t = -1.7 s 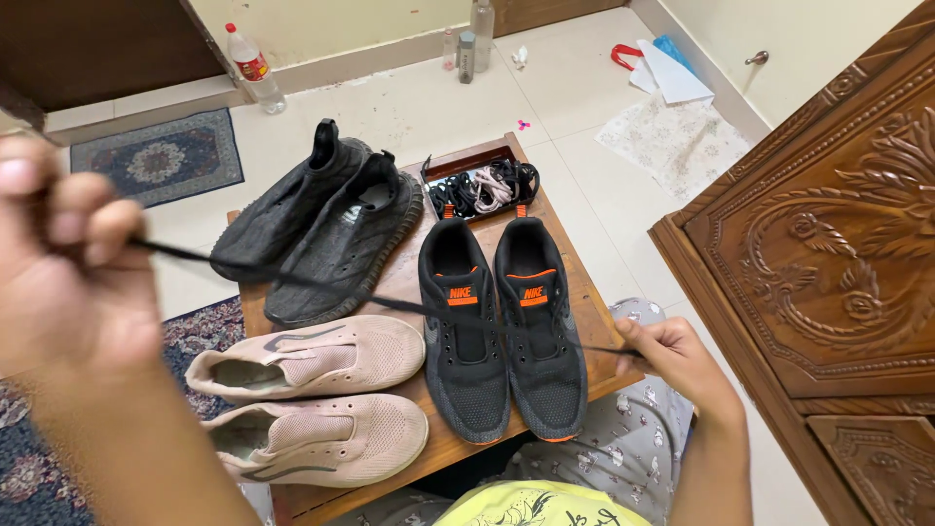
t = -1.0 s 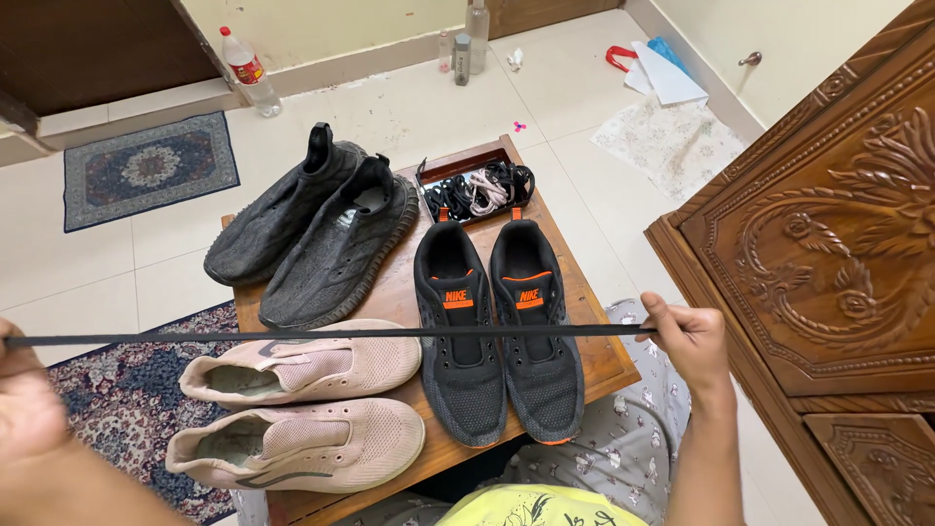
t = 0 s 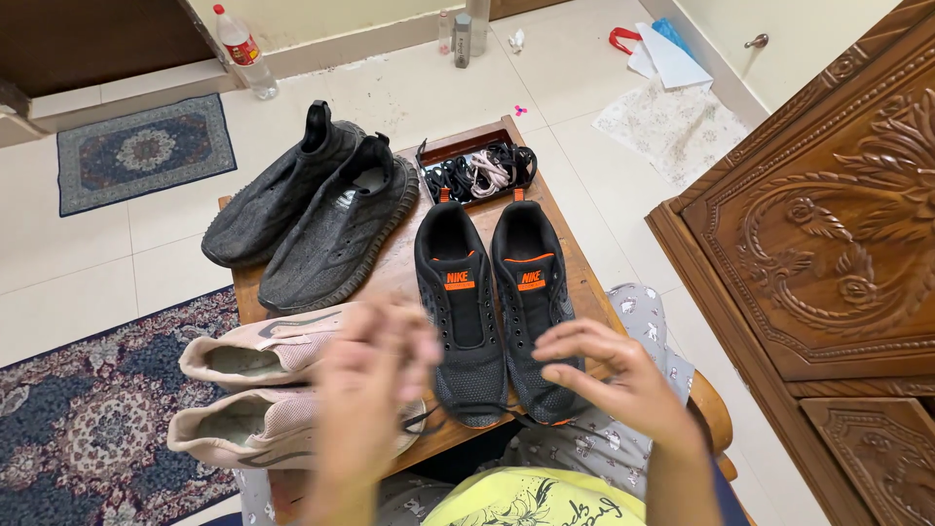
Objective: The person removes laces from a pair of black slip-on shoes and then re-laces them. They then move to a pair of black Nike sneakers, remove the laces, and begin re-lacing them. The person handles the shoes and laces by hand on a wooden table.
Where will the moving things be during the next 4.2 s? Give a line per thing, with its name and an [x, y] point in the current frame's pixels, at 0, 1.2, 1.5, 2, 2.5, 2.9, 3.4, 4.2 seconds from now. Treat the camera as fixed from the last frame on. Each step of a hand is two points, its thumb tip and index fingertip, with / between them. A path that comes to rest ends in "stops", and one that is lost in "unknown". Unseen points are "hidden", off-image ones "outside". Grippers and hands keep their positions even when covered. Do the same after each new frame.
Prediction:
black shoelace: [475, 411] [478, 434] [466, 437] [461, 437] [462, 436] [461, 437] [465, 438] [471, 443]
left hand: [402, 312]/[415, 327] [458, 376]/[455, 351] [437, 377]/[414, 347] [430, 377]/[411, 350] [432, 378]/[412, 353] stops
right hand: [551, 381]/[541, 364] [523, 357]/[519, 347] [523, 357]/[518, 343] [514, 359]/[512, 344] [509, 355]/[514, 342] [513, 352]/[520, 347] [513, 356]/[523, 352] [520, 364]/[527, 359]

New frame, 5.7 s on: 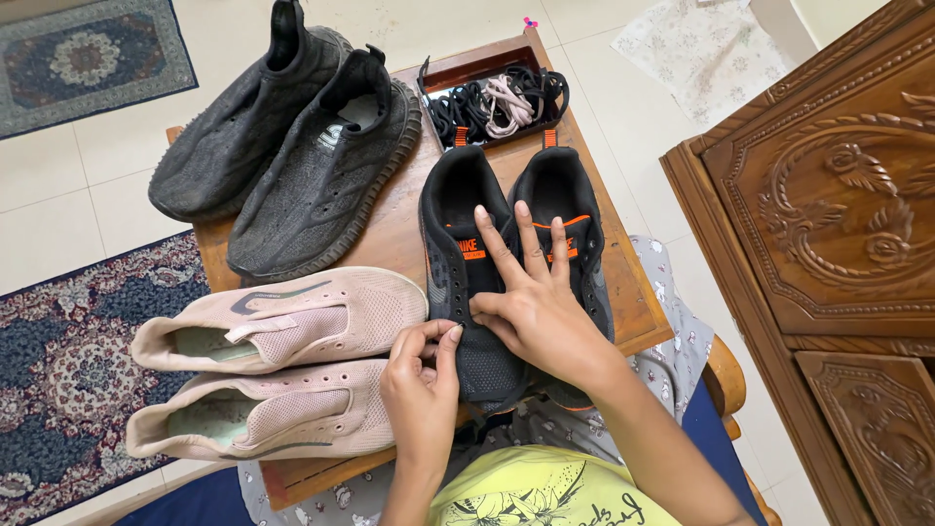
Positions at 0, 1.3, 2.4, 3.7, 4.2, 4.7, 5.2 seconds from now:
black shoelace: [482, 416] [504, 385] [512, 380] [513, 390] [497, 372] [484, 367] [508, 360]
left hand: [456, 333]/[452, 330] [494, 340]/[441, 310] [498, 314]/[501, 303] [497, 320]/[492, 308] [464, 303]/[459, 293] [469, 288]/[466, 276] [494, 272]/[481, 256]
right hand: [481, 323]/[487, 319] [579, 171]/[571, 146] [543, 329]/[539, 309] [533, 329]/[529, 308] [527, 340]/[527, 313] [506, 313]/[498, 268] [554, 254]/[549, 240]

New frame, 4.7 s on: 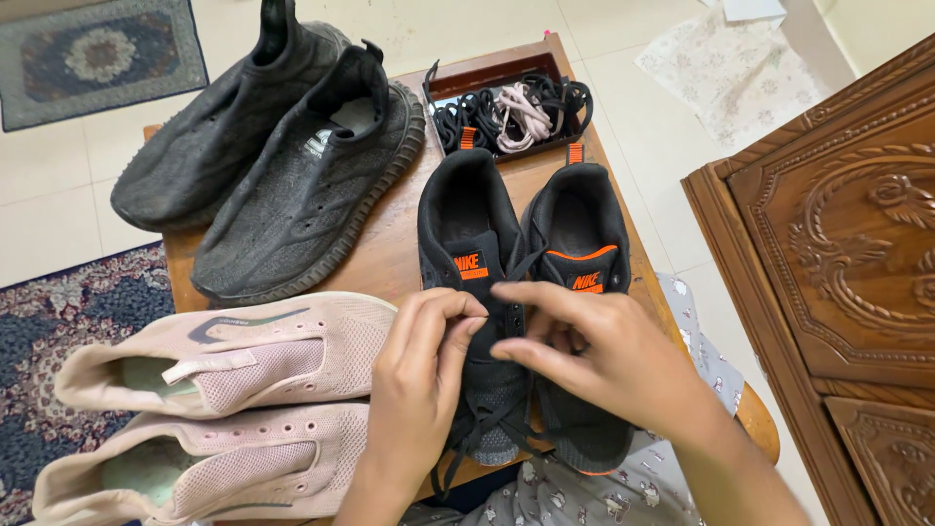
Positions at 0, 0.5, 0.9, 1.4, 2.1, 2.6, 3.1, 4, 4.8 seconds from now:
black shoelace: [485, 419] [513, 410] [515, 398] [518, 284] [515, 305] [535, 219] [521, 308] [526, 365] [516, 299]
left hand: [473, 323]/[469, 310] [503, 306]/[488, 286] [500, 303]/[495, 286] [507, 324]/[515, 302] [503, 325]/[518, 321] [499, 317]/[518, 318] [497, 316]/[503, 337] [539, 403]/[419, 276] [543, 413]/[496, 323]
right hand: [513, 354]/[507, 299] [572, 288]/[567, 271] [530, 283]/[537, 293] [555, 217]/[550, 219] [541, 314]/[513, 290] [626, 68]/[616, 52] [534, 337]/[504, 296] [532, 258]/[521, 251] [529, 280]/[521, 269]

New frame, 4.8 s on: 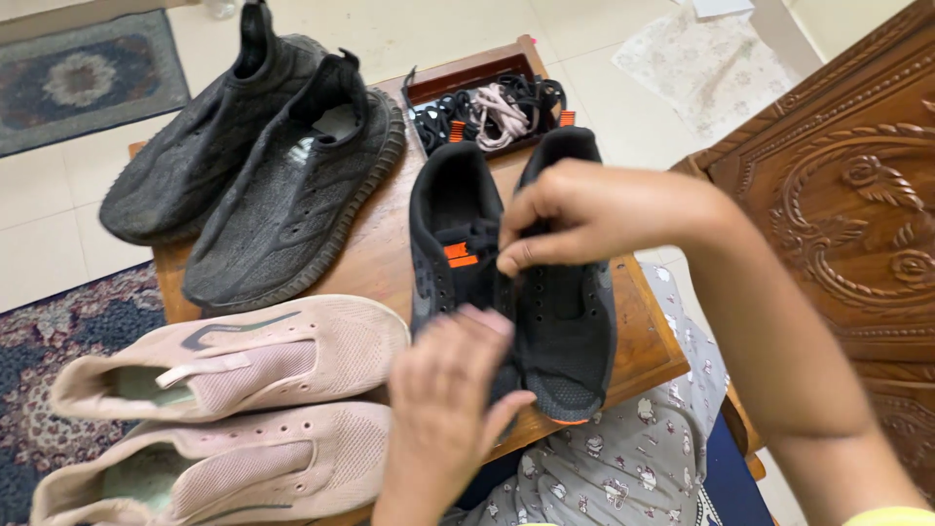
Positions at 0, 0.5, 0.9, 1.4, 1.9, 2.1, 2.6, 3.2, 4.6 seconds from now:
black shoelace: [504, 292] [494, 302] [505, 294] [495, 301] [497, 352] [497, 350] [515, 248] [500, 144] [490, 149]
black and orange Nike sneaker: [564, 285] [564, 285] [564, 285] [566, 285] [594, 263] stops
left hand: [537, 402]/[485, 317] [544, 454]/[522, 401] [548, 425]/[503, 377] [613, 427]/[558, 348] [638, 381]/[604, 319] [656, 384]/[611, 312] [532, 390]/[420, 360] [530, 393]/[433, 358] [524, 386]/[429, 357]
right hand: [516, 272]/[508, 263] [535, 290]/[528, 279] [536, 288]/[528, 277] [512, 282]/[505, 268] [519, 272]/[518, 257] [520, 273]/[516, 258] [527, 207]/[516, 196] [539, 13]/[538, 26] [460, 0]/[471, 28]

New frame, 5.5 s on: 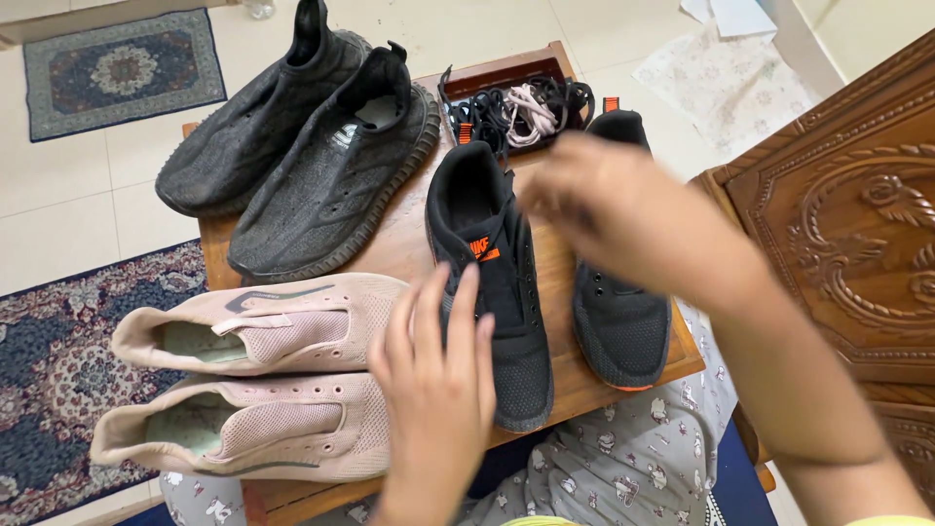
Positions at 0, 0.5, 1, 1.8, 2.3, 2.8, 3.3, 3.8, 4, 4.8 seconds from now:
black shoelace: [511, 205] [497, 231] [522, 223] [543, 227] [606, 236] [539, 244] [529, 332] [525, 348] [514, 344] [482, 341]
black and orange Nike sneaker: [494, 288] [493, 286] [494, 286] [507, 278] stops
left hand: [489, 331]/[462, 280] [486, 247]/[469, 238] [500, 271]/[493, 257] [528, 319]/[519, 300] [511, 341]/[503, 328] [569, 319]/[551, 299] [485, 430]/[480, 409] [445, 489]/[432, 458] [466, 405]/[439, 329] [465, 244]/[495, 255]
right hand: [538, 216]/[527, 204] [502, 257]/[497, 209] [508, 313]/[520, 289] [550, 285]/[540, 292] [717, 121]/[694, 131] [571, 267]/[556, 268] [577, 264]/[561, 266] [635, 229]/[613, 232] [583, 292]/[569, 293] [476, 409]/[472, 399]

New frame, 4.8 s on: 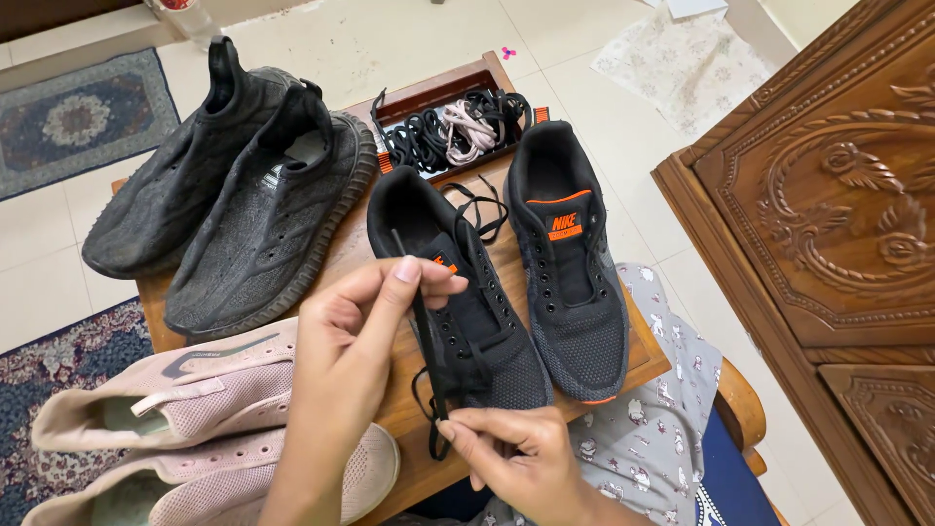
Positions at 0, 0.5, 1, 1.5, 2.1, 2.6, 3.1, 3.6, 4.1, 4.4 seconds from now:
black shoelace: [446, 365] [475, 348] [493, 345] [492, 342] [509, 323] [509, 334] [502, 332] [510, 318] [594, 268] [579, 277]
left hand: [409, 273]/[444, 279] [468, 353]/[470, 334] [479, 340]/[472, 330] [482, 340]/[471, 342] [483, 351]/[478, 356] [482, 337]/[474, 322] [451, 339]/[450, 318] [456, 348]/[454, 315] [430, 362]/[454, 314] [438, 357]/[456, 314]
right hand: [452, 433]/[448, 422] [496, 345]/[524, 314] [515, 332]/[520, 325] [524, 328]/[515, 321] [522, 333]/[512, 324] [543, 317]/[536, 311] [756, 239]/[732, 236] [560, 304]/[552, 290] [794, 199]/[772, 207] [629, 259]/[644, 243]

